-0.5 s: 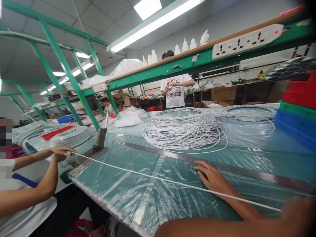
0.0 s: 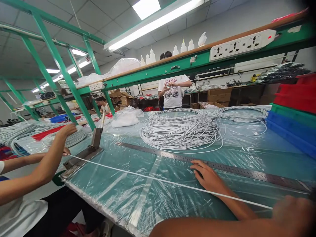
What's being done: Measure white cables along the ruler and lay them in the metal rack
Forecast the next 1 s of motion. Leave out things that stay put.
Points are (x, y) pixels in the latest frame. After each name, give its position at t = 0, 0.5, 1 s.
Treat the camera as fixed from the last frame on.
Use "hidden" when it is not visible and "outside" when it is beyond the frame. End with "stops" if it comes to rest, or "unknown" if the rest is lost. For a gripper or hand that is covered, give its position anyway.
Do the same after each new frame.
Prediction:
white cable: hidden (162, 180) (189, 185)

